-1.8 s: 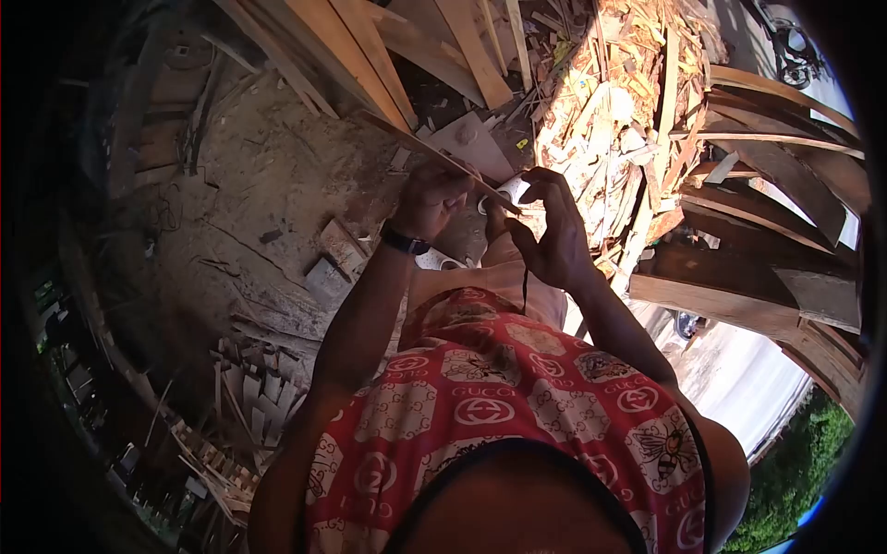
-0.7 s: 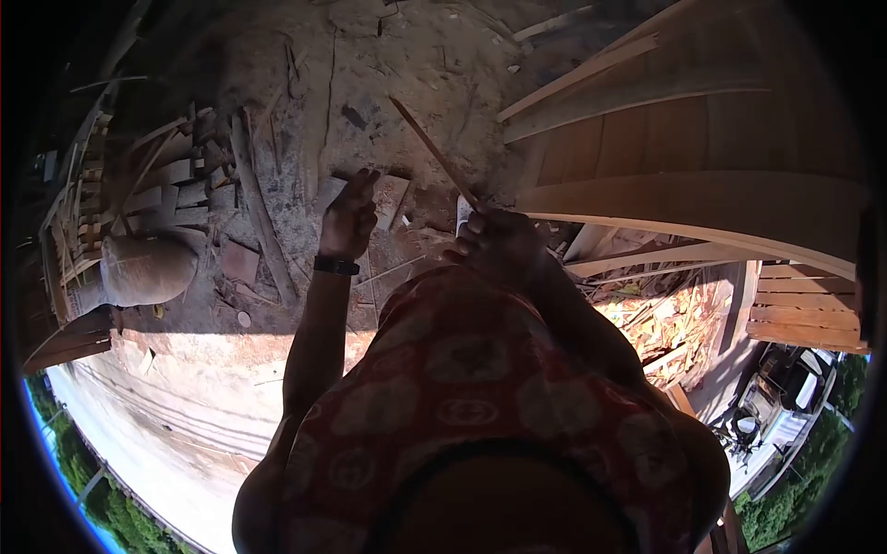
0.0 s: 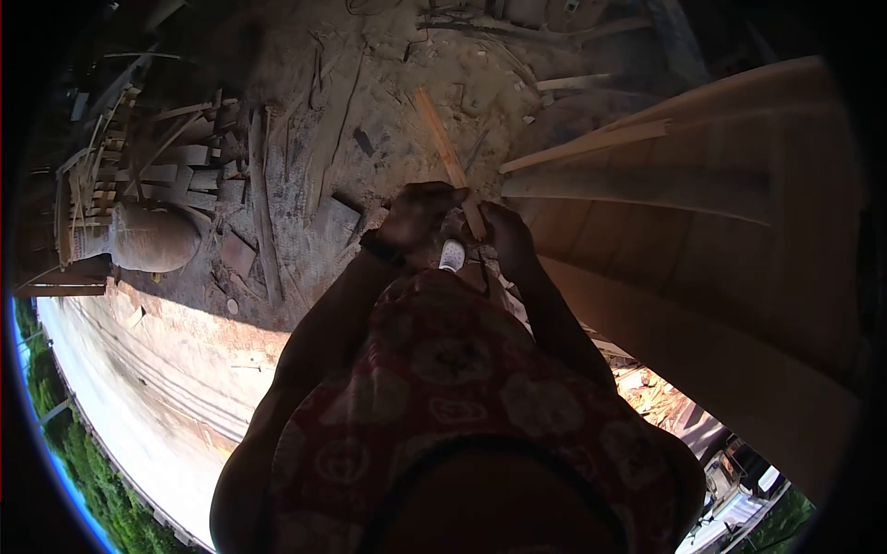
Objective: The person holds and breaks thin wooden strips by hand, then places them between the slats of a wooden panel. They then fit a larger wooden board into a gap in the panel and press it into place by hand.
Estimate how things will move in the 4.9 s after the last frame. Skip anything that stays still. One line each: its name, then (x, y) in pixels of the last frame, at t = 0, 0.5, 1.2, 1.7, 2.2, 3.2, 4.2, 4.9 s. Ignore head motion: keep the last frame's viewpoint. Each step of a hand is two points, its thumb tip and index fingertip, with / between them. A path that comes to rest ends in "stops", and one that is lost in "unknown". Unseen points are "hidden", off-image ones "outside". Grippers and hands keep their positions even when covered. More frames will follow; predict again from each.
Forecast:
flat thin wooden strip: (450, 162) (479, 131) (427, 32) (415, 9) outside outside outside outside
narrow pointed wooden strip: hidden hidden hidden (361, 20) outside outside outside outside
left hand: (456, 193)/(455, 208) (460, 174)/(465, 176) (410, 49)/(411, 56) (361, 33)/(359, 37) outside outside outside outside
right hand: (481, 206)/(465, 216) (485, 163)/(479, 165) (426, 52)/(428, 59) (413, 33)/(418, 32) outside outside outside outside

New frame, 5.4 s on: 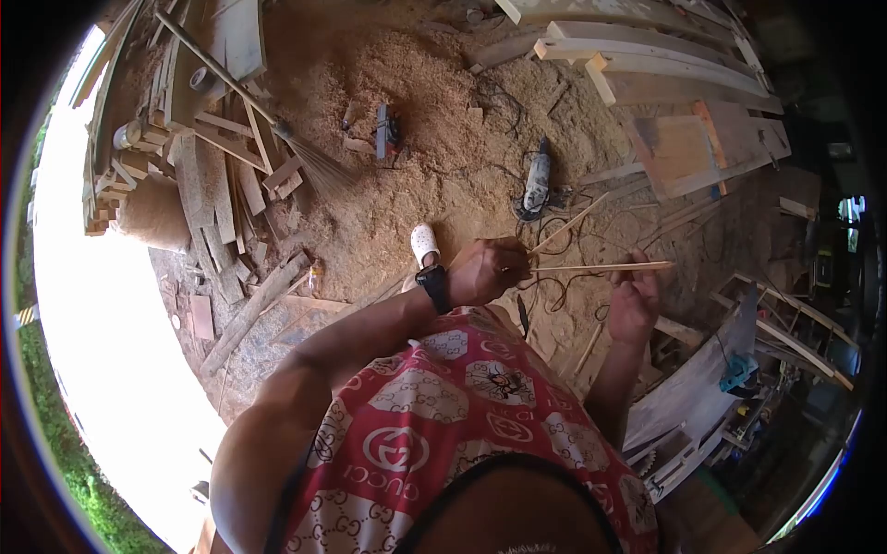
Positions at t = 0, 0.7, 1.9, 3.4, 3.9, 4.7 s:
flat thin wooden strip: (596, 267) (535, 18) outside outside outside outside
narrow pointed wooden strip: (565, 227) (413, 38) outside outside outside outside
left hand: (524, 276)/(525, 272) (422, 69)/(421, 70) outside outside outside outside
right hand: (629, 288)/(637, 254) (522, 16)/(511, 18) outside outside outside outside

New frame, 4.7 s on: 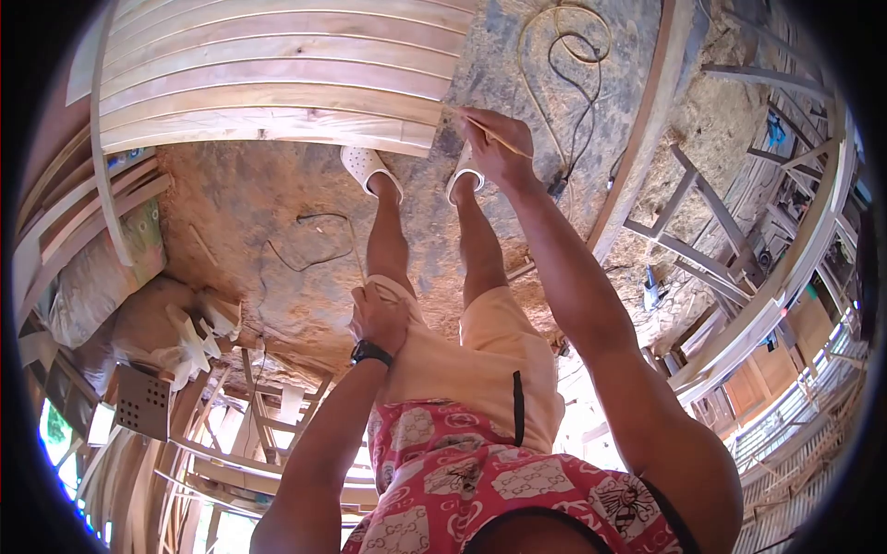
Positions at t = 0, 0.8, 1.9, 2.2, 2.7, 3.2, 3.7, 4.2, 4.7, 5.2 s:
flat thin wooden strip: (492, 134) (469, 121) (458, 114) (459, 114) (459, 112) (474, 125) (505, 157) (484, 162) (483, 159) (494, 113)
narrow pointed wooden strip: (359, 260) (358, 258) (357, 253) (357, 252) (356, 251) (354, 250) (354, 244) stops
left hand: (404, 302)/(374, 285) (399, 299)/(373, 281) (394, 292)/(373, 277) (391, 291)/(372, 274) stops
right hand: (465, 121)/(462, 113) (450, 113)/(445, 105) (444, 114)/(443, 97) (437, 109)/(437, 100) (438, 108)/(441, 105) (445, 113)/(454, 106) (480, 139)/(481, 130) (451, 144)/(450, 134) (449, 142)/(450, 132) (464, 96)/(462, 89)

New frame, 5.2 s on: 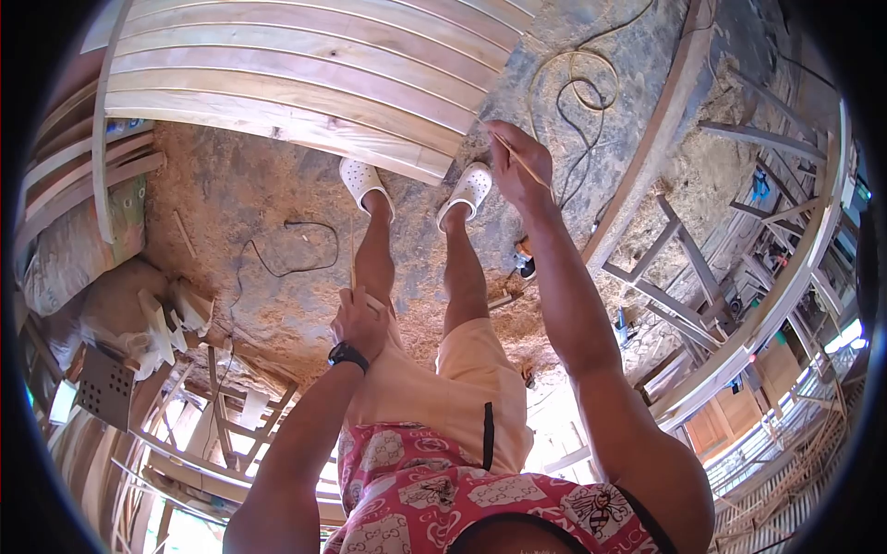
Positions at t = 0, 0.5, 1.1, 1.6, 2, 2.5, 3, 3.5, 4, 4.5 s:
flat thin wooden strip: (518, 158) (543, 135) (505, 102) (507, 101) (507, 104) (507, 98) (507, 97) (524, 77) (542, 138) (513, 124)
narrow pointed wooden strip: (352, 260) (358, 168) (308, 77) (304, 77) (303, 76) (306, 72) (366, 45) (370, 44) (364, 60) (362, 63)
left hand: (382, 310)/(364, 288) (383, 238)/(383, 210) (390, 94)/(341, 95) (389, 95)/(340, 96) (389, 95)/(338, 95) (389, 93)/(341, 88) (381, 97)/(374, 65) stops
right hand: (492, 136)/(492, 129) (510, 125)/(502, 117) (471, 105)/(474, 102) (471, 101)/(484, 106) (473, 102)/(476, 100) (472, 103)/(476, 98) (471, 101)/(477, 97) (500, 87)/(501, 88) (507, 126)/(506, 120) (478, 115)/(479, 109)

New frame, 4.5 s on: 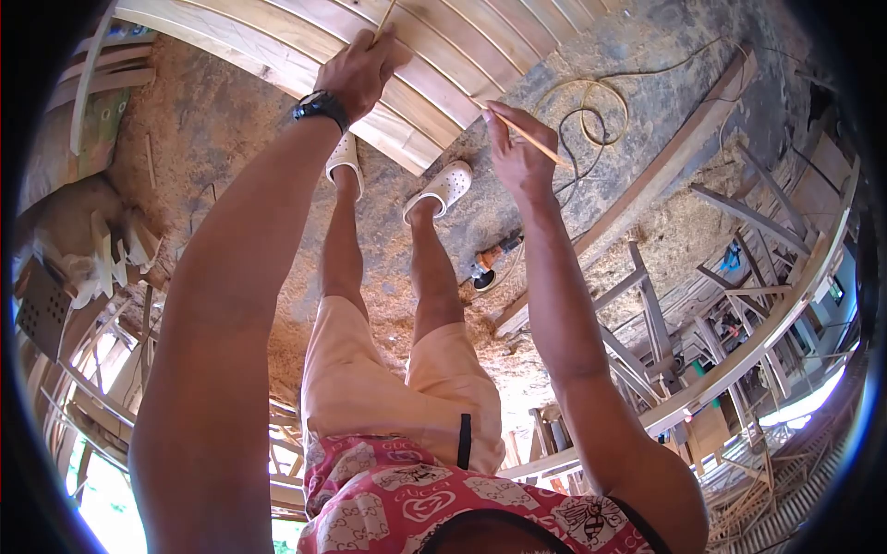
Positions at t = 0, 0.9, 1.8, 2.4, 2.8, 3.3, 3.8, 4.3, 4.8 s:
flat thin wooden strip: (524, 133) (502, 129) (506, 124) (541, 125) (560, 247) (548, 372) (624, 343) (629, 342) (709, 289)
narrow pointed wooden strip: (384, 22) (385, 14) (380, 29) (385, 15) (386, 16) (378, 113) (420, 73) (475, 30) outside
left hand: (392, 60)/(394, 29) (391, 63)/(395, 29) (395, 60)/(405, 26) (395, 60)/(405, 27) (392, 62)/(404, 29) (386, 177)/(381, 157) (425, 306)/(416, 297) (496, 259)/(479, 251) (564, 98)/(540, 53)
right hand: (490, 113)/(492, 107) (486, 109)/(485, 105) (476, 118)/(497, 100) (495, 109)/(496, 103) (528, 237)/(527, 239) (522, 375)/(516, 377) (603, 349)/(598, 339) (608, 352)/(601, 345) (692, 296)/(684, 290)

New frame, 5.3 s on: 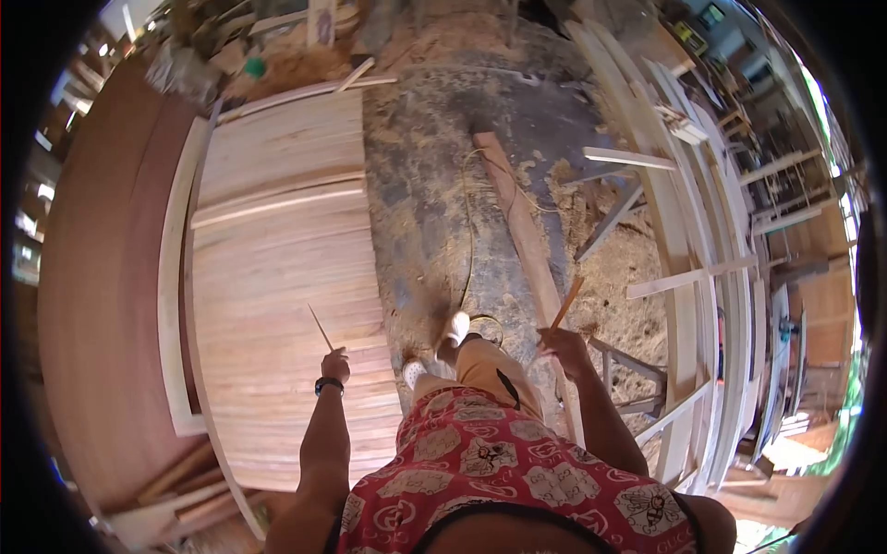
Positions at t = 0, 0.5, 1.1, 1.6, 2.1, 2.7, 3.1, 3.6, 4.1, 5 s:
flat thin wooden strip: (559, 319) (500, 179) (434, 97) (477, 67) (512, 46) (546, 54) (526, 42) (495, 29) (478, 4) outside
narrow pointed wooden strip: (323, 332) (359, 288) (427, 91) (481, 55) (524, 31) (552, 40) (496, 31) (488, 36) (480, 10) outside
left hand: (343, 359)/(339, 344) (384, 315)/(383, 310) (449, 102)/(448, 111) (435, 24)/(435, 31) (516, 42)/(514, 45) (548, 55)/(545, 61) (488, 47)/(497, 53) (471, 36)/(477, 42) (407, 8)/(408, 11) (385, 14)/(383, 17)
right hand: (545, 338)/(541, 335) (500, 198)/(498, 196) (457, 107)/(452, 112) (502, 65)/(503, 69) (510, 64)/(513, 75) (545, 75)/(542, 78) (518, 53)/(514, 56) (493, 40)/(490, 42) (477, 10)/(475, 14) outside

